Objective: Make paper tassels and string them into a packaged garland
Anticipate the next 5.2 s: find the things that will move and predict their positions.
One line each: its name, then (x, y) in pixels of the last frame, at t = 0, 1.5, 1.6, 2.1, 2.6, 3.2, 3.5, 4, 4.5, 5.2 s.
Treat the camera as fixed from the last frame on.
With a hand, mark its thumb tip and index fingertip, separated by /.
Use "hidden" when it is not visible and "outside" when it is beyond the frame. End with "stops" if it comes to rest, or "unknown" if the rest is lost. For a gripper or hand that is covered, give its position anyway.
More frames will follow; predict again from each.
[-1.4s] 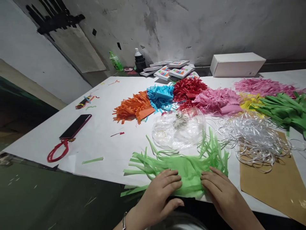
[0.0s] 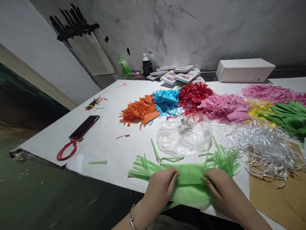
light green fringed tissue paper tassel: (190, 174) (190, 172) (189, 172) (187, 170) (190, 179) (188, 178) (186, 175) (194, 181) (194, 180) (194, 166)
left hand: (176, 174)/(178, 179) (177, 177)/(179, 182) (175, 172)/(176, 178) (177, 172)/(178, 170) (181, 177)/(180, 183) (182, 179)/(183, 182) (184, 176)/(185, 181) (183, 178)/(183, 183) (180, 176)/(183, 181) (197, 192)/(200, 182)
right hand: (207, 177)/(206, 183) (205, 174)/(203, 181) (202, 168)/(204, 177) (197, 176)/(192, 179) (206, 181)/(198, 183) (199, 178)/(192, 180) (194, 176)/(187, 178) (212, 182)/(202, 182) (208, 176)/(203, 179) (211, 165)/(208, 161)

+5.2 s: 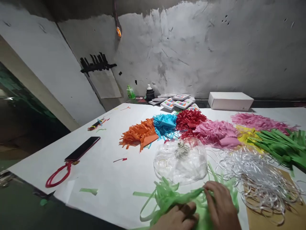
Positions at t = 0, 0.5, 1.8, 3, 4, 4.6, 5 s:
light green fringed tissue paper tassel: (191, 195) (195, 182) (173, 181) (181, 189) (179, 175) (179, 184) (177, 184)
left hand: outside/(198, 216) (188, 184)/(190, 191) (167, 158)/(169, 163) (174, 162)/(177, 164) (172, 164)/(173, 171) (173, 168)/(174, 174) (173, 170)/(174, 175)
right hand: (207, 194)/(204, 189) (234, 200)/(223, 184) (179, 170)/(179, 176) (187, 171)/(186, 176) (185, 165)/(182, 171) (184, 178)/(179, 179) (183, 181)/(179, 181)

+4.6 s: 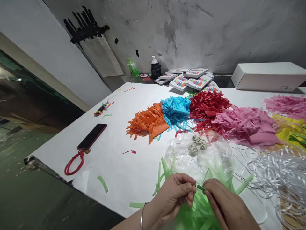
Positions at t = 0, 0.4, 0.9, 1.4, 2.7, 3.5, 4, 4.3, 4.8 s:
light green fringed tissue paper tassel: (201, 201) (200, 203) (199, 205) (199, 207) (201, 211) (201, 214) stops
left hand: (194, 185)/(194, 185) (194, 186)/(194, 188) (196, 188)/(197, 191) (200, 190)/(198, 197) (198, 197)/(202, 202) (198, 206)/(203, 204) (196, 206)/(201, 208) (197, 202)/(203, 207) (200, 204)/(202, 207)
right hand: (208, 195)/(201, 194) (206, 196)/(200, 196) (213, 198)/(203, 198) (211, 202)/(205, 208) (205, 210)/(201, 202) (208, 213)/(201, 203) (206, 209)/(200, 203) (208, 211)/(202, 211) (207, 211)/(204, 212)

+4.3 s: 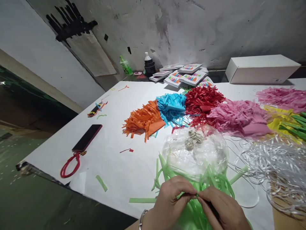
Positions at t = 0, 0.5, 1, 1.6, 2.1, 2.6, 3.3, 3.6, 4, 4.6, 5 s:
light green fringed tissue paper tassel: (197, 204) (197, 204) (196, 205) (198, 201) (194, 204) (193, 206) (200, 217) (161, 177) (136, 169) stops
light green fringed tissue paper tassel: hidden hidden hidden hidden hidden hidden hidden (197, 214) (203, 211) (207, 220) (203, 209)
left hand: (193, 193)/(199, 196) (196, 195)/(198, 197) (193, 192)/(198, 196) (194, 192)/(197, 193) (191, 190)/(194, 200) (193, 190)/(192, 198) (196, 199)/(198, 204) (131, 160)/(133, 159) outside/(202, 216) (194, 229)/outside (187, 194)/(186, 201)
right hand: (203, 201)/(198, 201) (203, 200)/(200, 202) (204, 198)/(198, 200) (205, 199)/(200, 199) (202, 198)/(200, 208) (204, 200)/(193, 195) (208, 215)/(201, 209) outside/(210, 213) outside outside (225, 212)/(220, 211)

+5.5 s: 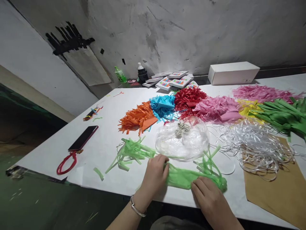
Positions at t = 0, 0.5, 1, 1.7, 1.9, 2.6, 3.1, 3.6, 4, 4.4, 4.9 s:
light green fringed tissue paper tassel: (182, 178) (188, 183) (186, 181) (183, 183) (188, 183) (186, 183) (185, 181) (191, 182) (192, 182) (190, 181) (191, 193)
left hand: (167, 166)/(170, 166) (178, 185)/(182, 190) (173, 177)/(174, 183) (177, 179)/(180, 186) (177, 181)/(176, 187) (179, 181)/(183, 183) (182, 180)/(184, 183) (182, 180)/(181, 184) (179, 177)/(181, 181) (185, 179)/(185, 185) (196, 191)/(194, 194)
right hand: (197, 186)/(189, 187) (200, 187)/(195, 189) (200, 173)/(200, 178) (190, 182)/(187, 189) (203, 182)/(197, 188) (196, 184)/(190, 187) (192, 180)/(187, 187) (204, 181)/(199, 184) (205, 179)/(201, 181) (196, 181)/(193, 185) (201, 191)/(192, 188)

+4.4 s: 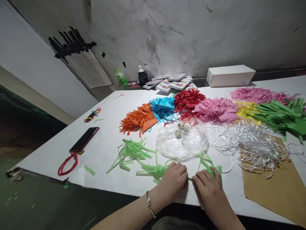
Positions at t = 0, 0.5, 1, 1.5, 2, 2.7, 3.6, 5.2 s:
light green fringed tissue paper tassel: (190, 179) (191, 189) (190, 186) (187, 172) (185, 163) (186, 162) (182, 168) (168, 154)
left hand: (185, 177)/(186, 184) (196, 187)/(194, 190) (191, 177)/(189, 179) (173, 150)/(177, 146) (172, 143)/(177, 143) (175, 137)/(175, 142) (179, 155)/(179, 154) unknown
right hand: (196, 179)/(193, 183) (201, 187)/(193, 185) (195, 182)/(188, 175) unknown

